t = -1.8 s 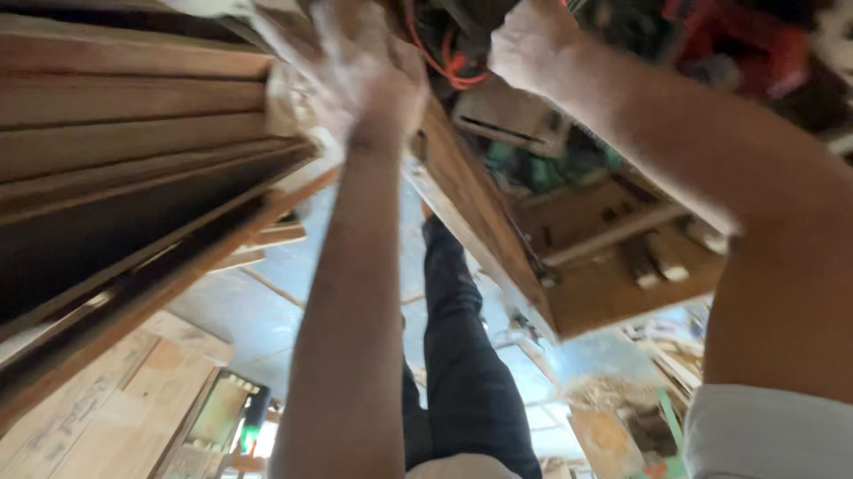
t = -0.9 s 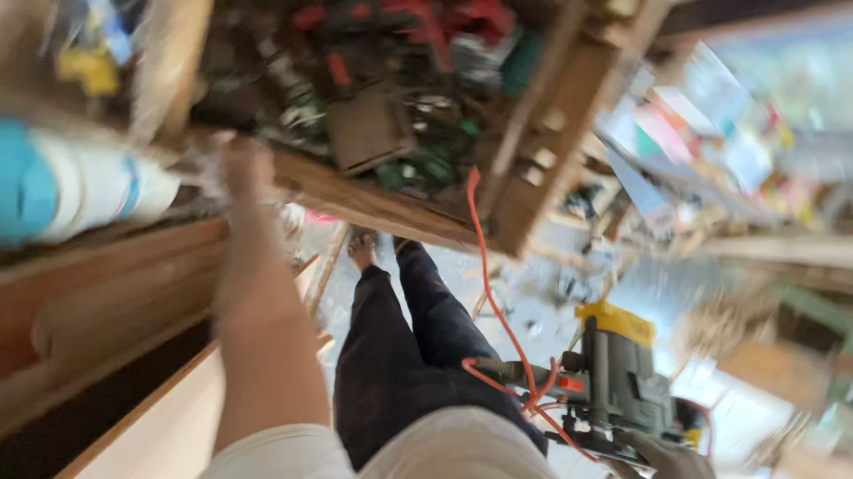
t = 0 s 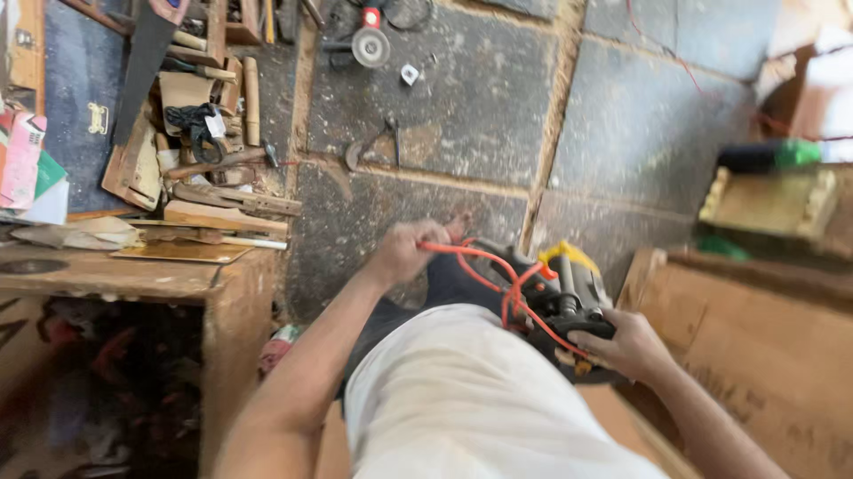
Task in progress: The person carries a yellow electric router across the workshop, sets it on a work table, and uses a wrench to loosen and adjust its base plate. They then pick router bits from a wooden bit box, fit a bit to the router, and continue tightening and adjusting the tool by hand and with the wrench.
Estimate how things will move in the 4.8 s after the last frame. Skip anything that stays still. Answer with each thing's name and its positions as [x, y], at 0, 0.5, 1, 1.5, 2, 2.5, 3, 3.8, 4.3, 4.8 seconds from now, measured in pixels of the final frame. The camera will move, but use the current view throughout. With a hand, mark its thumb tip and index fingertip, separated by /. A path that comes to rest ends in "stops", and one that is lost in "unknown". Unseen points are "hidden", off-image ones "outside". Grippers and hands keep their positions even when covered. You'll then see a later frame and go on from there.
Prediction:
yellow and black electric router with orange cord: [570, 309] [676, 198] [729, 21] outside outside outside outside outside outside outside
left hand: [439, 247]/[439, 244] [495, 142]/[498, 138] [423, 61]/[418, 66] outside outside outside outside outside outside outside
right hand: [574, 342]/[587, 333] [665, 217]/[666, 212] [781, 38]/[762, 27] outside outside outside outside outside outside outside

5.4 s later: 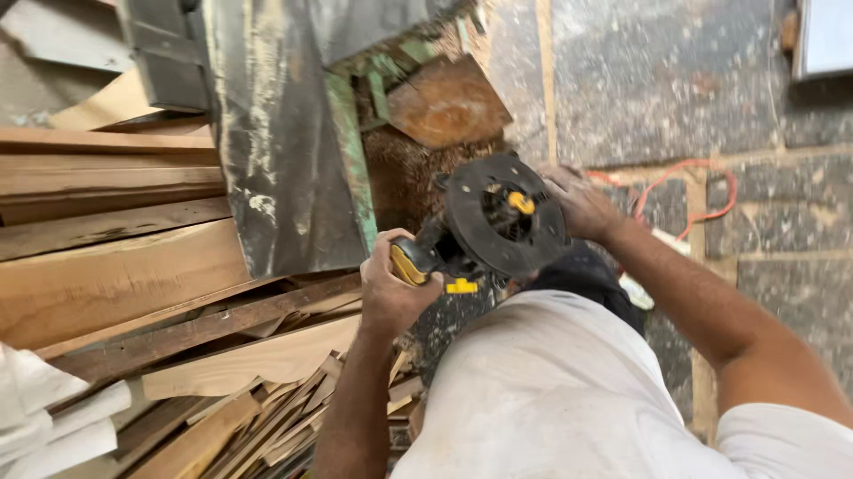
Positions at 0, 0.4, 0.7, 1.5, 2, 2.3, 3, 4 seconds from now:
yellow and black electric router with orange cord: [496, 224] [397, 87] outside outside outside outside outside hidden
left hand: [438, 273]/[412, 238] [344, 20]/outside [289, 69]/[255, 48] [348, 202]/[335, 204] [346, 195]/[328, 194] [395, 169]/[370, 152] [583, 299]/[601, 281] outside
right hand: [555, 221]/[545, 180] [470, 159]/[474, 131] [426, 92]/[432, 75] [463, 126]/[464, 124] [640, 181]/[661, 167] [700, 216]/[724, 218] [561, 312]/[573, 280] outside

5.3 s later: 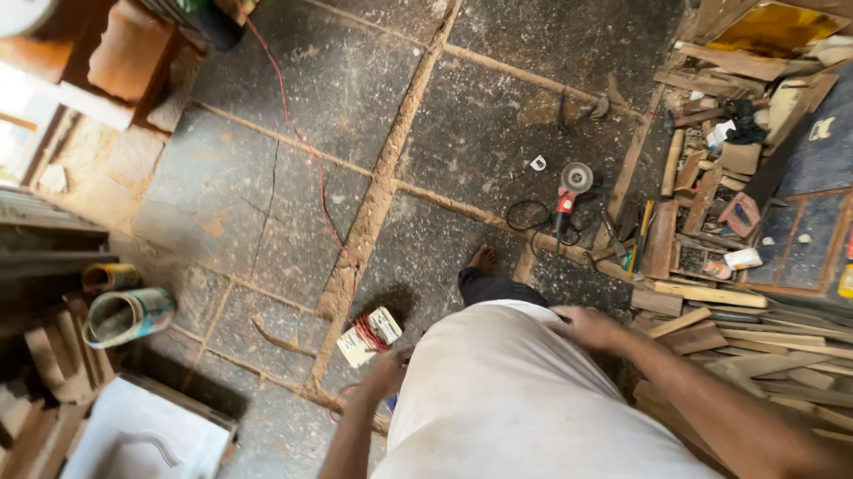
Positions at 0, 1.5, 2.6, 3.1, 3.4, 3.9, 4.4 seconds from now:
left hand: [419, 361]/[422, 348] [358, 92]/[352, 89] outside outside outside outside outside
right hand: [557, 317]/[563, 306] [546, 210]/[553, 220] [673, 89]/[668, 99] outside outside outside outside

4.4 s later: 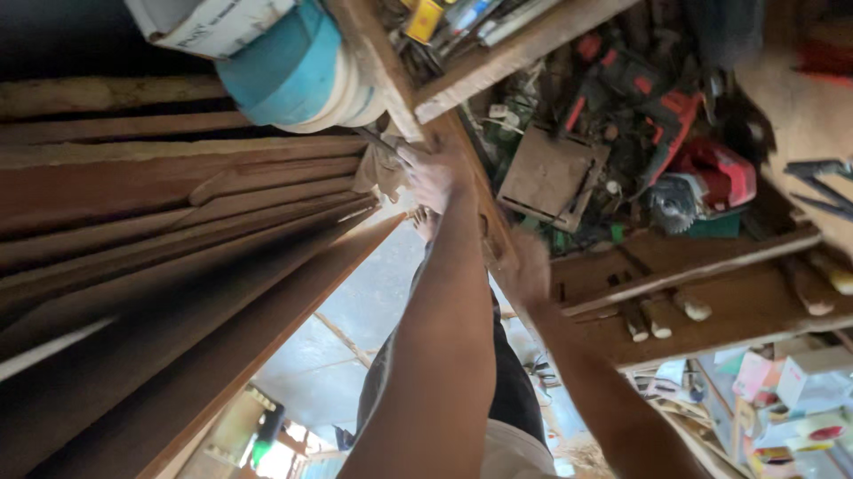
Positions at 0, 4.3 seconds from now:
right hand: [494, 236]/[509, 213] outside

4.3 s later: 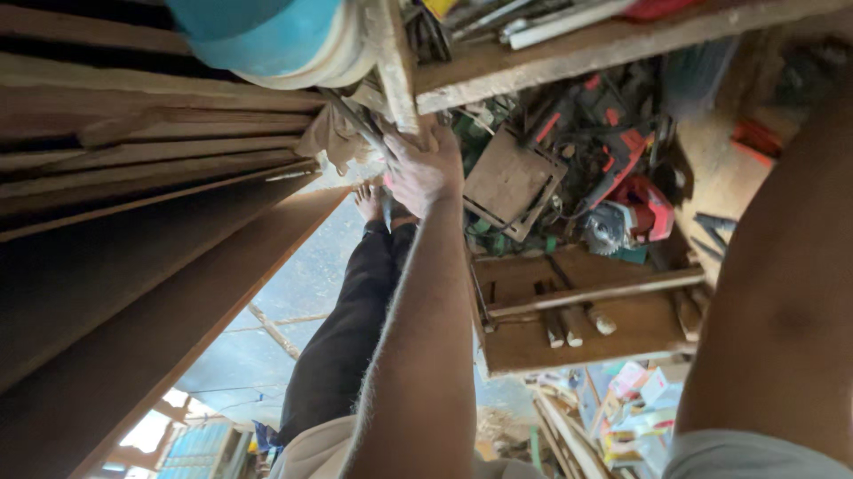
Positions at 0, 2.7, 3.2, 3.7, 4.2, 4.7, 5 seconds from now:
large silver open-ended wrench: hidden hidden hidden [671, 136] [559, 320] [379, 428] [357, 427]
small silver open-ended wrench: hidden hidden hidden hidden [549, 355] [378, 458] [328, 435]
left hand: [436, 126]/[393, 128] [434, 125]/[400, 136] [434, 127]/[394, 131] [423, 120]/[386, 132] [398, 79]/[366, 71] [380, 322]/[393, 311] [340, 454]/[345, 441]

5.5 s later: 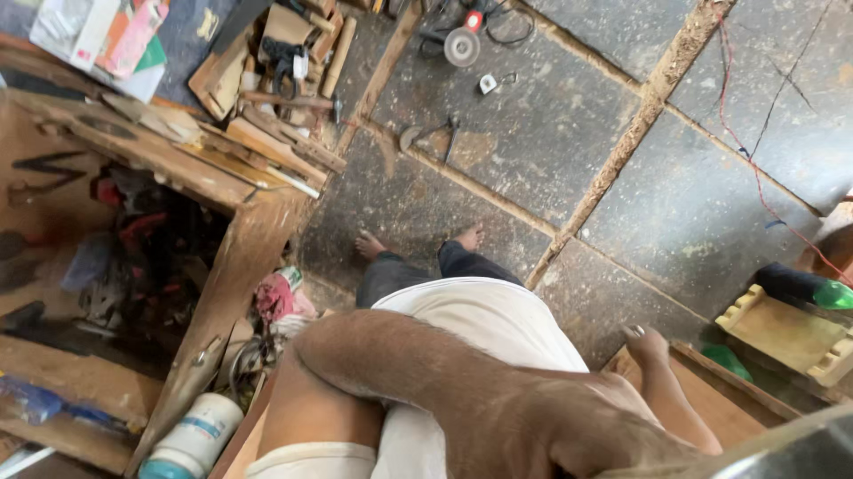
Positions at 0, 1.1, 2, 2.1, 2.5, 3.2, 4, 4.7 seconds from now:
large silver open-ended wrench: [789, 446] hidden outside outside outside outside outside outside
small silver open-ended wrench: [637, 334] hidden [772, 20] outside outside outside outside outside
left hand: outside [470, 23]/[457, 36] outside outside outside outside outside outside

